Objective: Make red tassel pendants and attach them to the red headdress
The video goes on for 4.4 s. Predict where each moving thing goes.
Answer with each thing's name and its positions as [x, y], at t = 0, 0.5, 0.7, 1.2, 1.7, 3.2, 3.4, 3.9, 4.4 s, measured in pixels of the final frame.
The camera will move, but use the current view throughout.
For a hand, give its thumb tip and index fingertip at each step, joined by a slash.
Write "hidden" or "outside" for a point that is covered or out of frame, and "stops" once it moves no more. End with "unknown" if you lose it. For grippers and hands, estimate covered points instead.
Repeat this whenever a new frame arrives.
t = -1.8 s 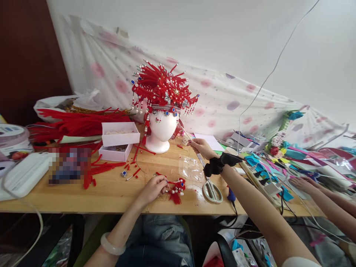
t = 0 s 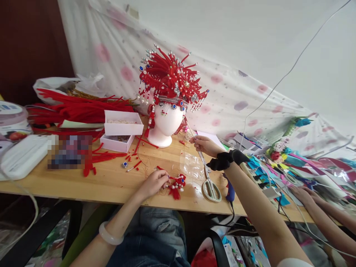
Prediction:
long wooden stick: [194, 138] [192, 138] [192, 138] [193, 138] [208, 159] [195, 199] [194, 198] [190, 199] [190, 200]
right hand: [192, 139]/[192, 141] [189, 140]/[195, 143] [189, 142]/[195, 144] [188, 153]/[192, 143] [209, 146]/[201, 160] [204, 203]/[190, 195] [203, 201]/[189, 195] [195, 203]/[185, 200] [196, 203]/[185, 199]

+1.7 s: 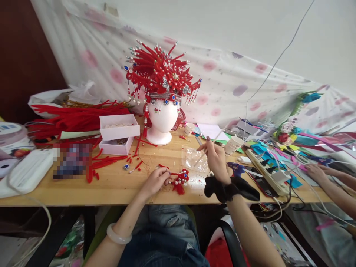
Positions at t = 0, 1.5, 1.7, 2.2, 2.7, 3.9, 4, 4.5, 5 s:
long wooden stick: [207, 151] [197, 192] [196, 192] [193, 193] [193, 193] [186, 196] [186, 196] [190, 194] [190, 193]
right hand: [206, 138]/[200, 153] [207, 195]/[192, 189] [206, 194]/[191, 190] [198, 196]/[188, 194] [199, 197]/[188, 194] [188, 202]/[178, 195] [188, 201]/[177, 194] [191, 198]/[190, 189] [191, 197]/[187, 188]

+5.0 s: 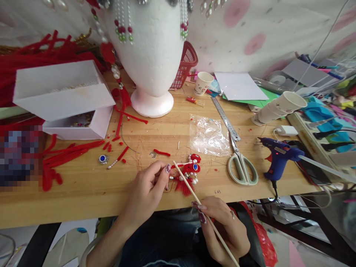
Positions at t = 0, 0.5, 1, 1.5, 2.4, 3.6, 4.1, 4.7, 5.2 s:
long wooden stick: [205, 212] [204, 213] [205, 211] [220, 200] stops
left hand: [169, 167]/[169, 180] [169, 169]/[168, 182] [170, 172]/[171, 183] [170, 173]/[174, 179] [169, 172]/[174, 176] [168, 172]/[170, 179] stops
right hand: [205, 214]/[199, 210] [204, 214]/[196, 211] [204, 213]/[197, 208] [220, 204]/[217, 197] [244, 202]/[221, 198] [216, 204]/[215, 201] [220, 204]/[218, 203] [223, 205]/[219, 205] [229, 202]/[222, 216]

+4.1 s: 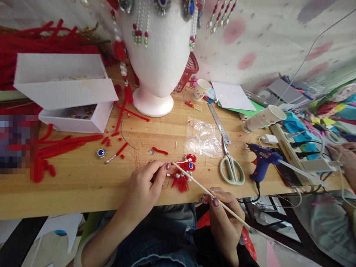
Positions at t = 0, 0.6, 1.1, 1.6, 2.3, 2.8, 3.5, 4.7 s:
long wooden stick: [211, 195] [212, 195] [213, 195] [218, 205] [216, 192] [216, 189] [211, 189] [209, 191]
right hand: [213, 199]/[211, 197] [216, 200]/[212, 199] [221, 197]/[214, 210] [230, 194]/[222, 224] [227, 187]/[213, 204] [224, 189]/[215, 200] [210, 195]/[212, 189] [209, 199]/[208, 197]

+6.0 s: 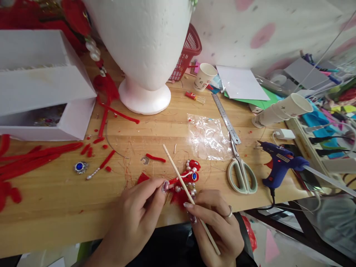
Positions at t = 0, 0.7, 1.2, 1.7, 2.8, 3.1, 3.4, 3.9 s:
long wooden stick: [191, 200] [191, 202] [190, 203] [189, 196] [201, 141] stops
left hand: [163, 187]/[169, 188] [162, 187]/[170, 183] [163, 186]/[169, 186] [162, 186]/[168, 189] [162, 186]/[165, 193] [162, 185]/[163, 199] [162, 185]/[164, 195] [164, 184]/[169, 189]
right hand: [199, 214]/[188, 208] [199, 216]/[187, 220] [198, 224]/[187, 213] [206, 213]/[205, 220] [210, 179]/[204, 161] [199, 181]/[187, 169] [189, 193]/[181, 176] [185, 197]/[175, 180]

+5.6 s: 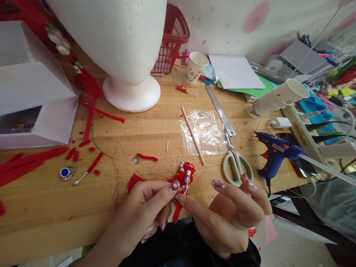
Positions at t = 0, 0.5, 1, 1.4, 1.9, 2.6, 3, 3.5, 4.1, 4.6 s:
red beaded tassel pendant: [183, 182] [183, 181] [177, 191] [175, 195] [172, 196] [173, 195] [170, 196] [166, 196] [169, 191] [172, 194]
left hand: [180, 182]/[177, 209] [191, 186]/[176, 197] [180, 173]/[167, 184] [177, 182]/[175, 188] [169, 193]/[163, 194] [169, 183]/[168, 189] [169, 191]/[163, 197] [164, 190]/[164, 193] [172, 196]/[174, 194] [139, 184]/[138, 202]
right hand: [191, 193]/[180, 198] [188, 192]/[187, 189] unknown

